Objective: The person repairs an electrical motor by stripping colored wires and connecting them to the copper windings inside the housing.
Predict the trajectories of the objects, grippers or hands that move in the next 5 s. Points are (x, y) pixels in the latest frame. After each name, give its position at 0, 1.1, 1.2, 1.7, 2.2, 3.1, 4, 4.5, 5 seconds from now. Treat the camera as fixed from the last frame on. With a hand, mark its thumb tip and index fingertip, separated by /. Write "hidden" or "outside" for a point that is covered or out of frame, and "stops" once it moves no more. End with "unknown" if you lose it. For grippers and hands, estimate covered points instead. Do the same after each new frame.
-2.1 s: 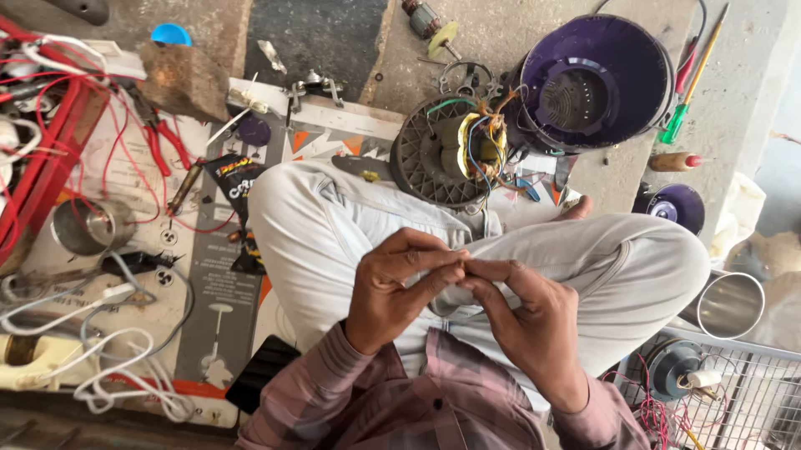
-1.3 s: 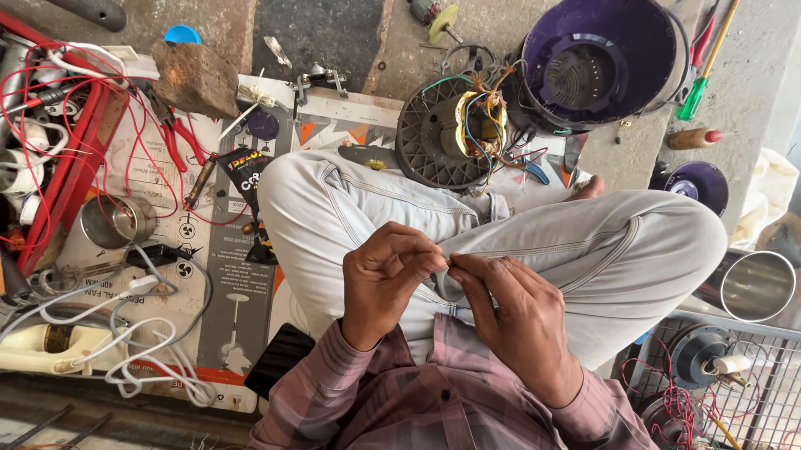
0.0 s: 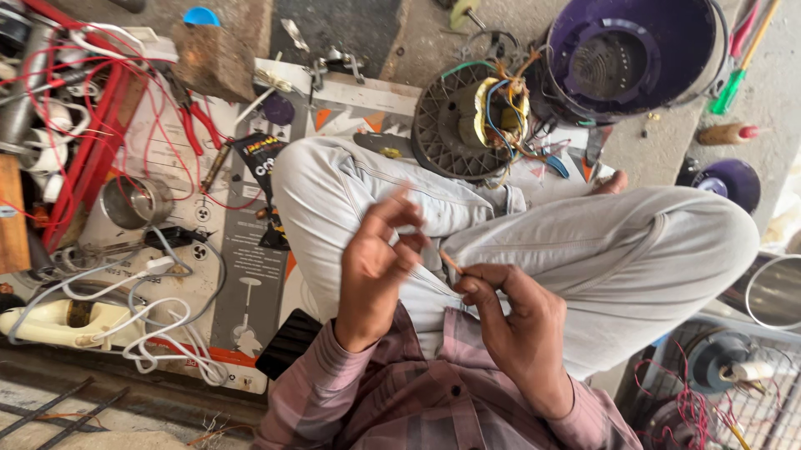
thin brown wire sleeve: (452, 264) (430, 240) (453, 248) (564, 218) (541, 197) (541, 185) (541, 157) (528, 149) (513, 140)
left hand: (421, 253)/(421, 222) (420, 237)/(422, 234) (433, 237)/(435, 236) (473, 161)/(475, 126) (503, 158)/(527, 132) (509, 156)/(529, 131) (518, 158)/(538, 125) (498, 154)/(518, 120) (492, 151)/(508, 112)
right hand: (468, 277)/(470, 273) (489, 291)/(499, 271) (476, 295)/(522, 241) (560, 227)/(577, 210) (541, 207)/(562, 206) (546, 195)/(563, 186) (538, 167)/(551, 154) (533, 164)/(540, 146) (510, 153)/(515, 137)

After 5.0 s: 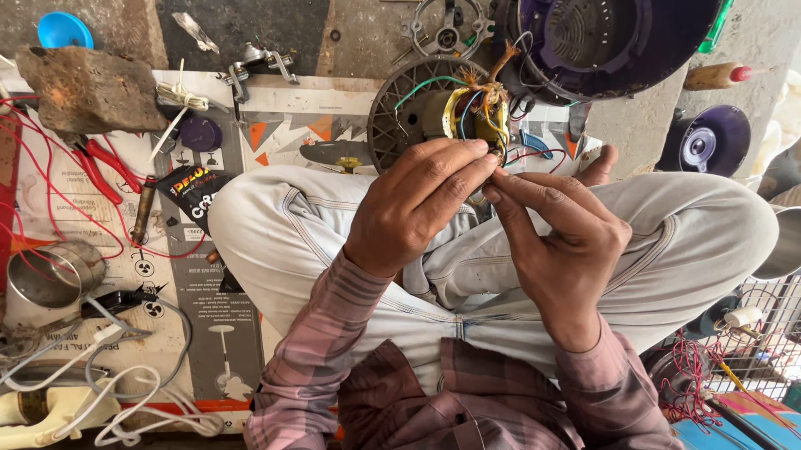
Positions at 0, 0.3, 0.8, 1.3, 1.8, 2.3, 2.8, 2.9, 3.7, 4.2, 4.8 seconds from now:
thin brown wire sleeve: (497, 175) (486, 171) (478, 172) (504, 200) (498, 188) (492, 169) (495, 179) (497, 183) hidden hidden hidden
left hand: (472, 191)/(489, 149) (469, 165)/(461, 119) (455, 168)/(455, 124) (466, 183)/(488, 165) (457, 169)/(484, 138) (458, 168)/(479, 134) (451, 165)/(480, 127) (455, 168)/(484, 135) (469, 191)/(468, 183) (480, 183)/(488, 170) (479, 180)/(493, 163)
right hand: (495, 190)/(500, 174) (492, 189)/(514, 173) (479, 180)/(488, 166) (507, 242)/(548, 207) (508, 207)/(525, 215) (503, 181)/(528, 208) (504, 210)/(527, 191) (518, 216)/(534, 203) (498, 188)/(507, 156) (508, 195)/(513, 192) (509, 192)/(505, 190)

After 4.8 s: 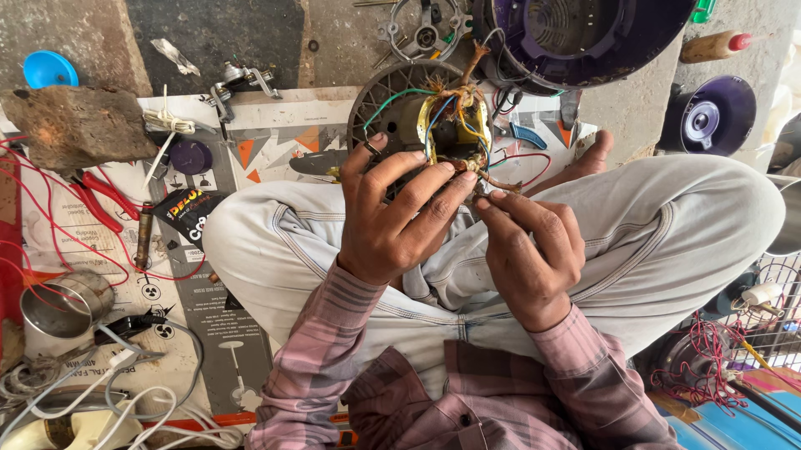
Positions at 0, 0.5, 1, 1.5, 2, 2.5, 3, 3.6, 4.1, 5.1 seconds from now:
left hand: (459, 190)/(470, 173) (463, 195)/(475, 176) (470, 199)/(484, 180) (470, 205)/(488, 188) (468, 207)/(486, 191) (464, 203)/(485, 188) (463, 205)/(480, 190) (468, 206)/(480, 190) (469, 200)/(473, 196) (466, 201)/(472, 196)
right hand: (493, 198)/(486, 199) (507, 206)/(488, 203) (494, 198)/(498, 201) (489, 225)/(519, 204) (492, 209)/(505, 201) (486, 213)/(500, 208) (476, 220)/(498, 205) (503, 207)/(485, 212) (591, 203)/(583, 192) (486, 209)/(507, 206)

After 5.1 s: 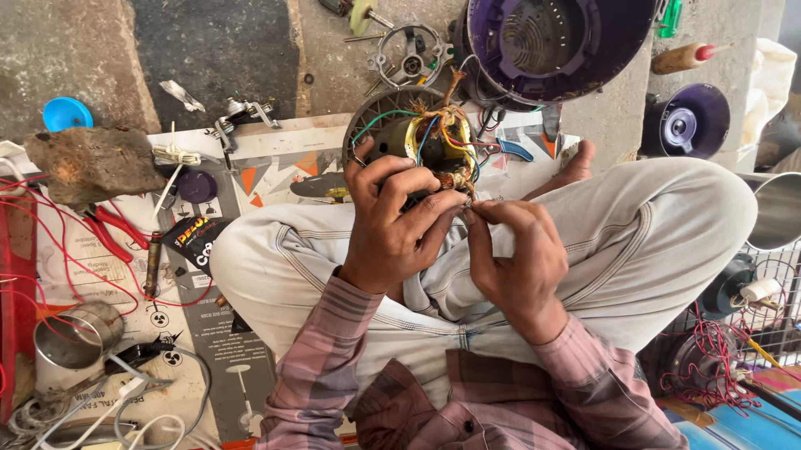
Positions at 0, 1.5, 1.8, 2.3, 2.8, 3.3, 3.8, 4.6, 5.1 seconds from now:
left hand: (456, 205)/(461, 199) (454, 212)/(455, 183) (449, 213)/(456, 192) (443, 205)/(447, 187) (435, 203)/(443, 190) (438, 202)/(442, 189) (448, 209)/(441, 191) (440, 207)/(437, 189) (429, 204)/(437, 186)
right hand: (475, 211)/(492, 205) (491, 208)/(473, 193) (487, 207)/(463, 197) (469, 222)/(471, 185) (469, 208)/(480, 180) (480, 204)/(473, 196) (482, 195)/(468, 194) (461, 203)/(458, 188) (459, 206)/(457, 187)

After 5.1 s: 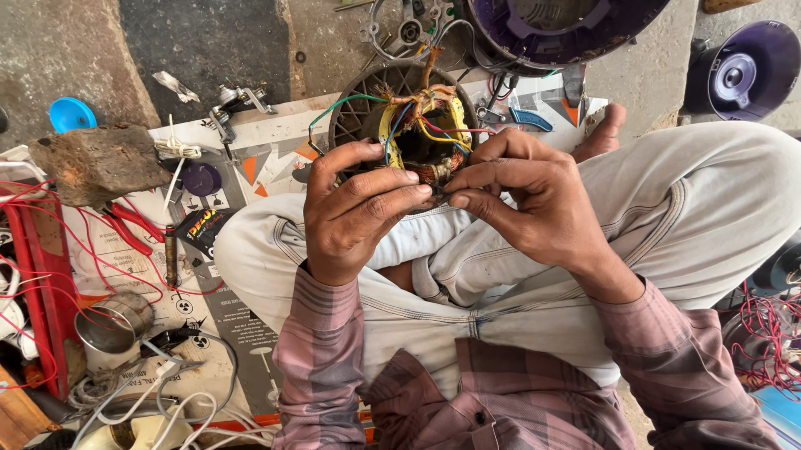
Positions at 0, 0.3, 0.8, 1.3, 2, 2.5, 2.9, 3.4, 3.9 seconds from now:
thin brown wire sleeve: hidden hidden hidden (435, 181) (424, 182) (403, 181) (411, 182) hidden hidden
left hand: (421, 204)/(424, 187) (419, 208)/(431, 188) (440, 204)/(443, 181) (411, 185)/(426, 166) (373, 167)/(402, 147) (389, 184)/(416, 167) (377, 179)/(403, 160) (414, 202)/(426, 180) (417, 208)/(428, 189)
right hand: (453, 206)/(450, 185) (455, 200)/(455, 184) (453, 201)/(450, 174) (435, 215)/(443, 171) (445, 211)/(448, 170) (446, 192)/(463, 172) (450, 190)/(466, 168) (452, 193)/(467, 179) (446, 194)/(469, 182)

